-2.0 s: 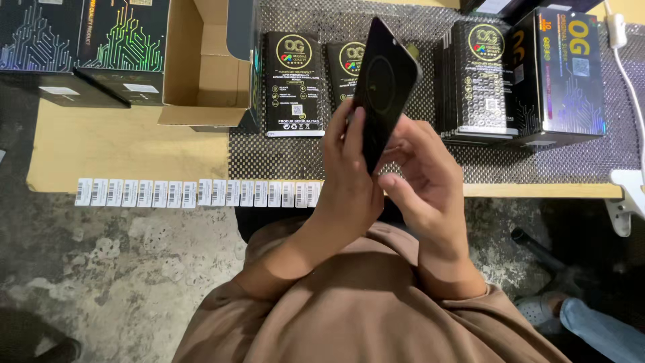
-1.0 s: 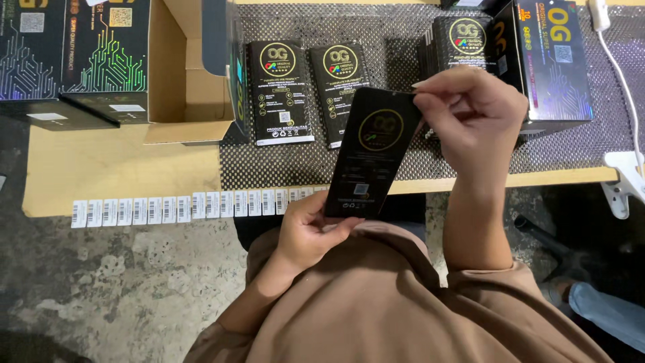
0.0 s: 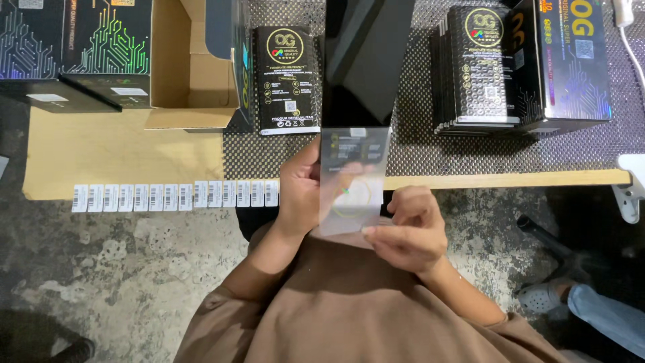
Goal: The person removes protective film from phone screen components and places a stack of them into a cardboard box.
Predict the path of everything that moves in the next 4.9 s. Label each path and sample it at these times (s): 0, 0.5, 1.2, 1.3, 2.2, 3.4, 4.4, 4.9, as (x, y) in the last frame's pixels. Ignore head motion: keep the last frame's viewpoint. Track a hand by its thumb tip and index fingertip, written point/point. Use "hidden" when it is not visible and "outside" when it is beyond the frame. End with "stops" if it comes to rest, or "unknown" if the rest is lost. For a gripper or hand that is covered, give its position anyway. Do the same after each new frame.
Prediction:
phone screen panel: (363, 61) (348, 67) (337, 71) (336, 70) (385, 92) (393, 117) (399, 96) (403, 109)
clear printed protective film: (353, 184) (331, 194) (326, 209) (330, 207) (422, 174) (415, 116) (407, 148) (407, 117)
left hand: (367, 171)/(358, 142) (366, 165)/(355, 154) (356, 160)/(352, 157) (349, 158)/(345, 159) (368, 170)/(357, 125) (372, 181)/(374, 141) (363, 156)/(376, 130) (363, 174)/(381, 143)
right hand: (368, 237)/(368, 233) (318, 255)/(323, 266) (338, 278)/(322, 294) (339, 269)/(339, 294) (511, 190)/(506, 179) (500, 79)/(504, 86) (394, 206)/(379, 166) (451, 151)/(450, 85)

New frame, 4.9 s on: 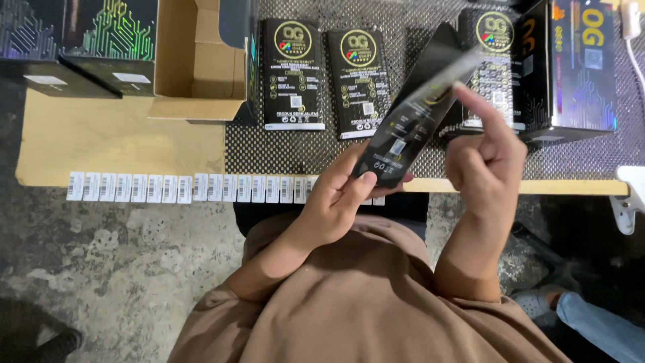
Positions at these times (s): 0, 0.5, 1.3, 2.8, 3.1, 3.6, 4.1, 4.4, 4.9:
phone screen panel: (415, 108) (391, 75) (414, 91) (389, 79) (390, 82) (392, 86) (394, 88) (398, 91) (400, 91)
clear printed protective film: (418, 116) (391, 75) (416, 97) (389, 79) (390, 82) (392, 86) (394, 88) (398, 91) (400, 91)
left hand: (371, 172)/(390, 141) (356, 159)/(362, 116) (374, 165)/(382, 139) (372, 155)/(384, 161) (373, 158)/(389, 153) (376, 163)/(392, 153) (381, 164)/(396, 154) (381, 167)/(395, 155) (377, 163)/(392, 154)
right hand: (460, 152)/(463, 86) (393, 159)/(392, 126) (434, 122)/(447, 75) (375, 158)/(380, 154) (392, 144)/(379, 155) (383, 147)/(381, 143) (413, 131)/(389, 142) (403, 129)/(398, 135) (439, 122)/(392, 121)

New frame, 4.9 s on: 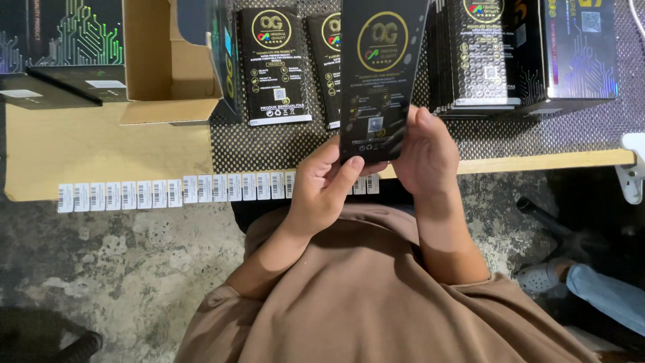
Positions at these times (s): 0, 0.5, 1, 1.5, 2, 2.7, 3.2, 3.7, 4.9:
phone screen panel: (380, 77) (376, 75) (381, 78) (377, 75) (375, 77) (373, 75) (362, 72) (367, 75) (397, 102)
clear printed protective film: (380, 77) (376, 75) (381, 78) (377, 75) (375, 77) (373, 75) (362, 72) (367, 75) (397, 102)
left hand: (361, 155)/(376, 144) (361, 154)/(374, 138) (366, 157)/(378, 142) (354, 156)/(369, 141) (350, 150)/(365, 138) (348, 150)/(363, 138) (342, 147)/(356, 131) (346, 147)/(360, 137) (371, 152)/(370, 143)
right hand: (424, 106)/(376, 109) (391, 119)/(378, 127) (398, 111)/(387, 106) (385, 116)/(379, 107) (363, 158)/(366, 110) (360, 150)/(371, 113) (348, 141)/(359, 116) (367, 140)/(370, 118) (389, 143)/(388, 119)

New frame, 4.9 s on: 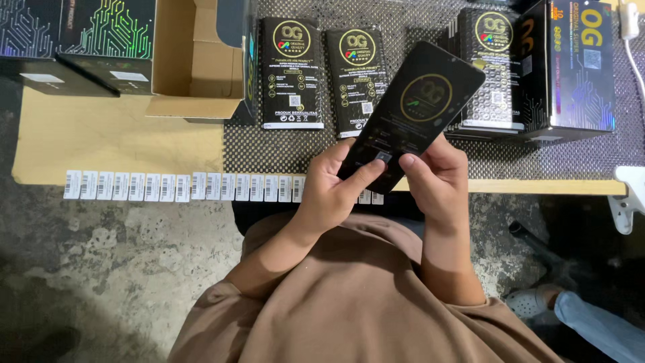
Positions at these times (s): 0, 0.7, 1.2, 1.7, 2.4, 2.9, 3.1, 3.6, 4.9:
phone screen panel: (411, 117) (412, 117) (410, 119) (407, 121) (414, 105) (363, 83) (354, 81) (355, 99) (345, 102)
left hand: (384, 162)/(383, 153) (381, 160)/(389, 158) (384, 156)/(386, 154) (380, 155)/(383, 145) (396, 177)/(376, 110) (350, 136)/(360, 92) (340, 135)/(354, 89) (338, 146)/(377, 100) (333, 164)/(355, 119)
right hand: (400, 155)/(400, 132) (406, 158)/(406, 136) (404, 160)/(407, 137) (400, 161)/(404, 137) (400, 148)/(403, 131) (370, 175)/(400, 119) (347, 197)/(345, 195) (354, 209)/(346, 204) (396, 268)/(387, 231)

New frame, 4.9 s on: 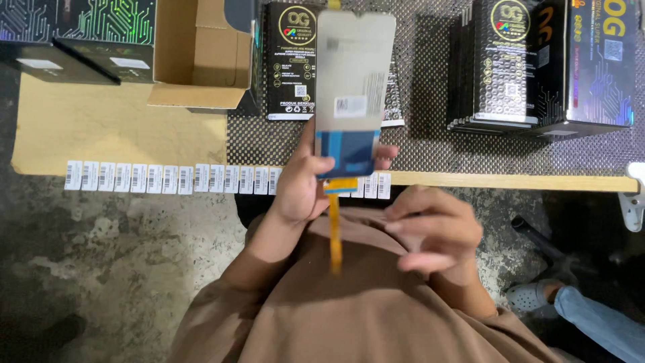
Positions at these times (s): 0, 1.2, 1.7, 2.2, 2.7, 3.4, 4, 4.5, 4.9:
phone screen panel: (352, 95) (374, 138) (373, 139) (386, 145) (359, 112) (496, 153) (504, 162) (523, 154) (553, 139)
clear printed protective film: hidden hidden hidden hidden hidden (496, 153) (504, 162) (523, 154) (553, 139)
black OG sleeve: (395, 91) (395, 91) (395, 91) (395, 91) (395, 91) (395, 91) (395, 98) (391, 123) (393, 136)
white barcode sticker: hidden hidden (369, 134) (385, 136) (355, 102) hidden hidden hidden hidden
left hand: (338, 160)/(361, 112) (350, 188)/(356, 142) (349, 190)/(362, 141) (362, 193)/(380, 149) (346, 174)/(352, 117) (421, 187)/(470, 153) (406, 160)/(373, 157) (391, 157)/(380, 106) (377, 178)/(381, 83)
right hand: (401, 267)/(393, 229) (378, 139)/(396, 143) (369, 134)/(425, 137) (392, 120)/(459, 116) (380, 273)/(348, 233) (457, 200)/(484, 145) (492, 188)/(515, 161) (508, 181)/(532, 158) (532, 166)/(567, 137)

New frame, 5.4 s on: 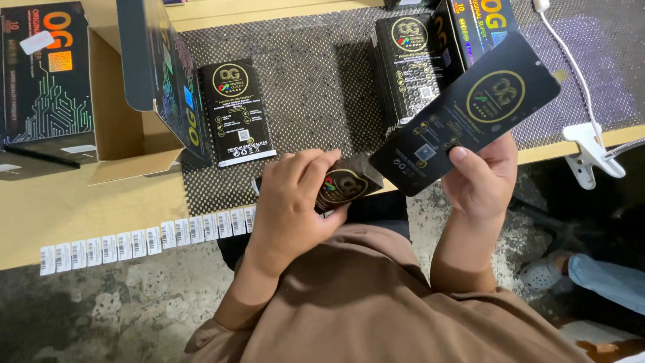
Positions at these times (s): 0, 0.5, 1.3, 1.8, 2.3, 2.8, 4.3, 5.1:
phone screen panel: (465, 114) (386, 137) hidden hidden hidden hidden hidden hidden
clear printed protective film: (465, 114) (386, 137) hidden hidden hidden hidden hidden hidden
black OG sleeve: (333, 185) (345, 172) (410, 61) (428, 61) (410, 67) stops
black OG sleeve: (237, 112) (237, 112) (237, 112) (235, 110) (280, 135) (288, 140) (298, 147) (270, 155)
phone screen panel: hidden hidden hidden hidden hidden hidden (432, 143) (339, 131)
left hand: (351, 212)/(341, 155) (370, 200)/(329, 128) (325, 174)/(300, 127) (298, 171)/(273, 138) (268, 185)/(285, 157) (293, 177)/(258, 119) (292, 182)/(279, 135) (320, 224)/(326, 136)
right hand: (455, 152)/(473, 113) (396, 167)/(378, 145) (447, 112)/(444, 90) (447, 88)/(447, 65) (425, 95)/(432, 82) (394, 152)/(391, 139) (478, 158)/(466, 165) (387, 141)/(378, 127)

